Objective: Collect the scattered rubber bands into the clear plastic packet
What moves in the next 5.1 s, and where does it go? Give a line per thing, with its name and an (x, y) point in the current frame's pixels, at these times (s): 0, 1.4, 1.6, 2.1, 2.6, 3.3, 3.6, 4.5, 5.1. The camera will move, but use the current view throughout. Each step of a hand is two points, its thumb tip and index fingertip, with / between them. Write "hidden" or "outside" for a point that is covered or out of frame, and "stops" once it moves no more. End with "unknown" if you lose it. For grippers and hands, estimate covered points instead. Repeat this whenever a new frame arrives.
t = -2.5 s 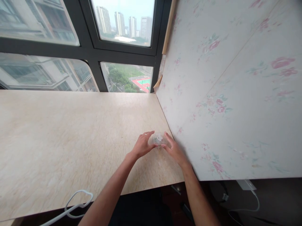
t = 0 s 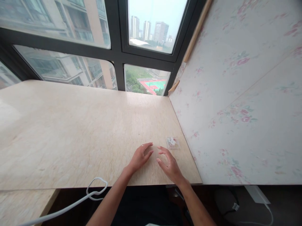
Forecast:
left hand: (152, 151)/(153, 144) (138, 156)/(143, 153) (138, 156)/(143, 152) (139, 157)/(142, 150) (138, 156)/(142, 149) (139, 154)/(141, 149) (140, 150)/(142, 147) (138, 152)/(141, 151) (139, 152)/(141, 151)
right hand: (159, 159)/(158, 153) (138, 165)/(136, 167) (131, 173)/(136, 167) (133, 167)/(136, 165) (136, 162)/(138, 162) (127, 162)/(136, 162) (132, 157)/(134, 162) (164, 157)/(163, 159) (172, 147)/(172, 133)

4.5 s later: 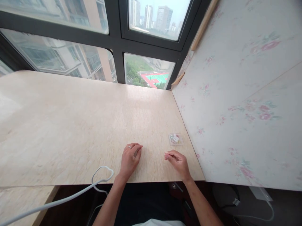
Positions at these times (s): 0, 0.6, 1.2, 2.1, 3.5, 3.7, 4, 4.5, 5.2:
clear plastic box base: (176, 140) (175, 139) (144, 137) (131, 141) (133, 143) (131, 142) (127, 142) stops
clear plastic lid with white label: (176, 138) (175, 137) (144, 135) (132, 139) (134, 141) (132, 140) (127, 140) stops
bunch of colored rubber bands: (175, 139) (174, 139) (144, 137) (131, 141) (133, 143) (131, 142) (127, 141) stops
left hand: (140, 149)/(143, 148) (141, 149)/(143, 148) (138, 148)/(134, 137) (131, 144)/(133, 138) (133, 148)/(134, 137) (130, 148)/(132, 137) (125, 146)/(127, 136) (121, 144)/(126, 137) (122, 145)/(126, 138)
right hand: (167, 155)/(165, 157) (175, 144)/(175, 129) (145, 143)/(145, 128) (132, 146)/(133, 142) (137, 148)/(138, 145) (135, 147)/(134, 144) (129, 147)/(129, 143) (125, 146)/(128, 144) (126, 147)/(127, 145)

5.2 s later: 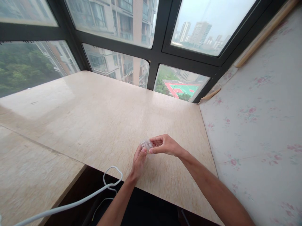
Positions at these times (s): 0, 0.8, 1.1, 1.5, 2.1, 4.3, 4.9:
clear plastic box base: (147, 146) (146, 150) (147, 154) (151, 142) (149, 145) (92, 122) (190, 149)
clear plastic lid with white label: (148, 144) (146, 148) (148, 152) (152, 141) (151, 145) (194, 167) (225, 162)
bunch of colored rubber bands: (147, 146) (146, 150) (148, 154) (151, 143) (149, 147) (102, 125) (102, 125)
left hand: (145, 148)/(149, 142) (141, 143)/(152, 147) (139, 143)/(155, 152) (141, 147)/(147, 138) (147, 147)/(147, 139) (97, 115)/(95, 113) (177, 151)/(172, 135)
right hand: (150, 152)/(150, 150) (155, 164)/(147, 137) (153, 163)/(144, 144) (150, 147)/(153, 137) (152, 152)/(147, 138) (199, 162)/(189, 160) (230, 161)/(220, 154)

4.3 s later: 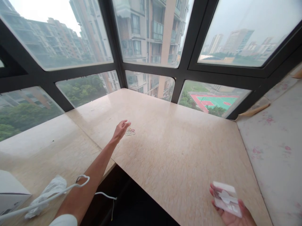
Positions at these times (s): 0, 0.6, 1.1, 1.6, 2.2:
clear plastic box base: (126, 127) (217, 169) (260, 211) (253, 204) (257, 209)
clear plastic lid with white label: (226, 198) (279, 205) (268, 183) (245, 168) (263, 175)
left hand: (130, 122)/(128, 121) (202, 170)/(197, 151) (237, 212)/(235, 190) (227, 202)/(233, 183) (218, 193)/(219, 174)
right hand: (235, 195)/(219, 187) (291, 207)/(271, 192) (270, 179)/(262, 174) (255, 167)/(239, 161) (234, 190)/(224, 184)

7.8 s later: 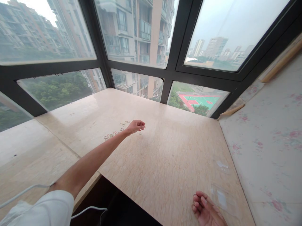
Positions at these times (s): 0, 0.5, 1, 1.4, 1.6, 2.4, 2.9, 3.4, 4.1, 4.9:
small rubber band: (143, 128) (154, 132) stops
small rubber band: hidden hidden hidden hidden hidden hidden (156, 144) (151, 139) (153, 129) (168, 135)
left hand: (145, 127)/(145, 125) (124, 131)/(121, 128) (118, 135)/(116, 136) (119, 132)/(119, 135) (136, 136)/(135, 137) (134, 139)/(136, 136) (156, 146)/(157, 147) (150, 141)/(153, 140) (154, 129)/(155, 128) (114, 135)/(114, 133)

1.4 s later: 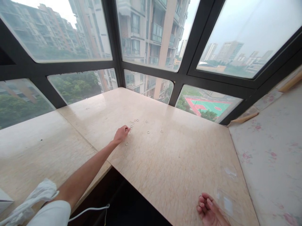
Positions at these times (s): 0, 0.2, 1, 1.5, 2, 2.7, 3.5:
small rubber band: hidden hidden hidden (165, 143) (160, 138) (163, 128) (176, 136)
left hand: (131, 129)/(130, 131) (146, 133)/(145, 134) (144, 136)/(146, 133) (164, 145)/(165, 146) (159, 140)/(161, 139) (163, 129)/(164, 128) (125, 130)/(125, 129)

